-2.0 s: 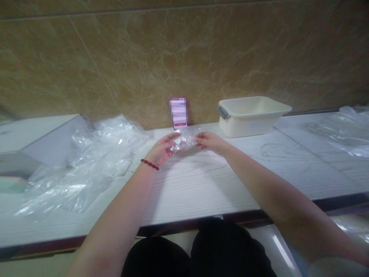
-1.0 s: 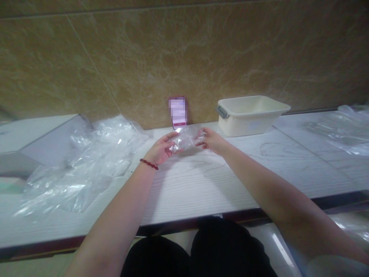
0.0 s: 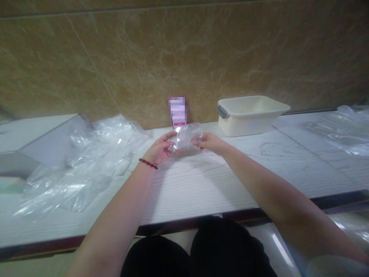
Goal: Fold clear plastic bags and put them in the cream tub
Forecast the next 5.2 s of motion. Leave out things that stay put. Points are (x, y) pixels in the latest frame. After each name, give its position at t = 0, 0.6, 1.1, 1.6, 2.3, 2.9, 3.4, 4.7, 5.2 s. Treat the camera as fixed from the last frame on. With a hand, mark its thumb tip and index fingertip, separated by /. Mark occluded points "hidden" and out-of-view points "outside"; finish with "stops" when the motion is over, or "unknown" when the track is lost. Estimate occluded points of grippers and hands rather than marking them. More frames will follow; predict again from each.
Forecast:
clear plastic bag: (186, 138) (187, 138) (188, 146) (185, 152) (185, 138) (188, 137) (186, 145) (230, 84) hidden
left hand: (175, 144)/(176, 133) (177, 150)/(180, 134) (179, 154)/(179, 140) (182, 160)/(184, 146) (178, 148)/(176, 129) (179, 141)/(174, 124) (181, 145)/(183, 136) (181, 144)/(174, 129) (180, 145)/(174, 132)
right hand: (192, 143)/(192, 143) (195, 137)/(193, 137) (200, 140)/(201, 141) (183, 160)/(182, 149) (199, 131)/(198, 136) (194, 134)/(194, 133) (188, 142)/(186, 142) (235, 82)/(236, 86) unknown

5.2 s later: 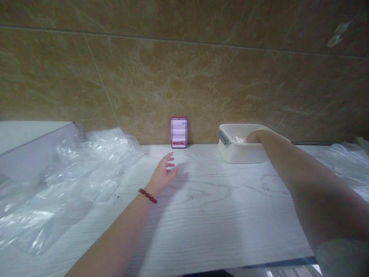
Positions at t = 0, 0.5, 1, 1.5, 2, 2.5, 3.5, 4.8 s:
clear plastic bag: hidden hidden hidden (124, 143) (167, 156) (164, 160) (205, 180) (173, 170)
left hand: (178, 169)/(173, 153) (167, 165)/(169, 158) (127, 156)/(124, 148) (138, 147)/(139, 148) (154, 137)/(155, 138) (152, 139)/(153, 147) (163, 167)/(163, 164) (161, 151)/(160, 156)

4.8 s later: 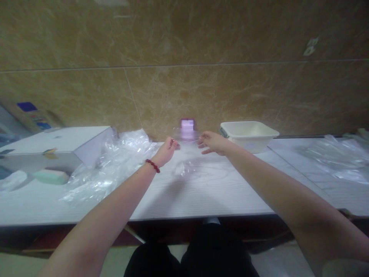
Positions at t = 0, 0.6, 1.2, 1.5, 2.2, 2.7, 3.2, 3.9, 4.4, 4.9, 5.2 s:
clear plastic bag: (186, 154) (190, 142) (189, 145) (189, 146) (187, 149) (189, 135) (190, 157) (191, 160) (190, 163) stops
left hand: (177, 141)/(176, 145) (177, 136)/(177, 140) (179, 136)/(178, 140) (174, 133)/(174, 138) (175, 131)/(172, 133) (174, 135)/(171, 135) (180, 171)/(181, 168) (182, 177)/(184, 172) (180, 182)/(178, 183) (201, 181)/(197, 168) (201, 182)/(197, 168)
right hand: (199, 138)/(200, 139) (197, 139)/(200, 140) (198, 143)/(200, 139) (205, 145)/(205, 139) (200, 133)/(202, 133) (203, 135)/(204, 132) (202, 169)/(200, 169) (207, 178)/(200, 173) (211, 183)/(203, 179) (192, 167)/(186, 162) (194, 161)/(191, 152)

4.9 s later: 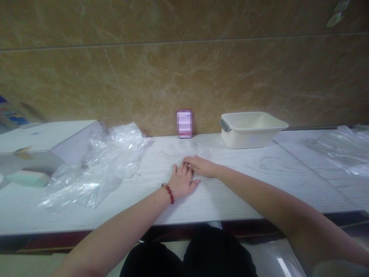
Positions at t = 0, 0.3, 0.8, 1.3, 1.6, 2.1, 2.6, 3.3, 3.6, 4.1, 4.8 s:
left hand: (199, 180)/(194, 165) (200, 181)/(194, 166) (200, 182)/(194, 166) (189, 164)/(189, 156) (193, 163)/(194, 154) (182, 150)/(184, 143) (178, 167)/(173, 150) (206, 168)/(203, 156) (204, 166)/(201, 159) (196, 152)/(197, 153) (191, 159)/(191, 155)
right hand: (189, 164)/(183, 159) (191, 157)/(188, 147) (197, 141)/(198, 136) (192, 169)/(193, 158) (188, 172)/(192, 158) unknown

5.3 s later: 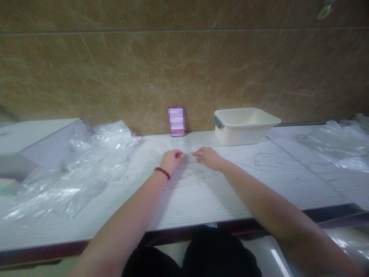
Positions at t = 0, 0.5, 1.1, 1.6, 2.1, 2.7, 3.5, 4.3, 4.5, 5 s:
clear plastic bag: (183, 158) (183, 159) (183, 159) (180, 159) (176, 159) stops
left hand: (180, 156)/(183, 155) (180, 155)/(183, 153) (189, 168)/(191, 161) (165, 155)/(164, 153) (153, 152)/(153, 153) (161, 147)/(158, 144) (158, 153)/(159, 152) (163, 159)/(164, 155) (163, 160)/(164, 155) (162, 155)/(163, 151)
right hand: (196, 159)/(192, 155) (195, 162)/(191, 156) (196, 166)/(192, 156) (197, 169)/(192, 155) (194, 157)/(193, 153) (169, 150)/(169, 142) (174, 152)/(171, 153) (178, 151)/(173, 154) (178, 150)/(174, 152) (180, 144)/(179, 142)

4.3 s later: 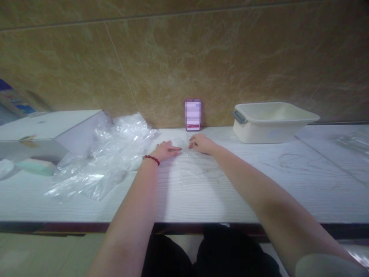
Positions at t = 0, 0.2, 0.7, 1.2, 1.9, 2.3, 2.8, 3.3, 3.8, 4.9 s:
clear plastic bag: (190, 155) (191, 154) (192, 155) (192, 155) (191, 151) (195, 145) (196, 143) (194, 143) stops
left hand: (179, 153)/(180, 149) (180, 154)/(180, 149) (179, 149)/(179, 144) (197, 157)/(200, 152) (176, 136)/(188, 143) (189, 145)/(188, 148) (185, 139)/(185, 138) (180, 140)/(175, 140) (182, 147)/(179, 144) (178, 142)/(175, 141)
right hand: (194, 145)/(189, 148) (195, 144)/(190, 147) (198, 139)/(196, 136) (218, 180)/(214, 177) (207, 145)/(208, 146) (207, 139)/(207, 139) (208, 140)/(208, 141) (208, 140)/(209, 134) stops

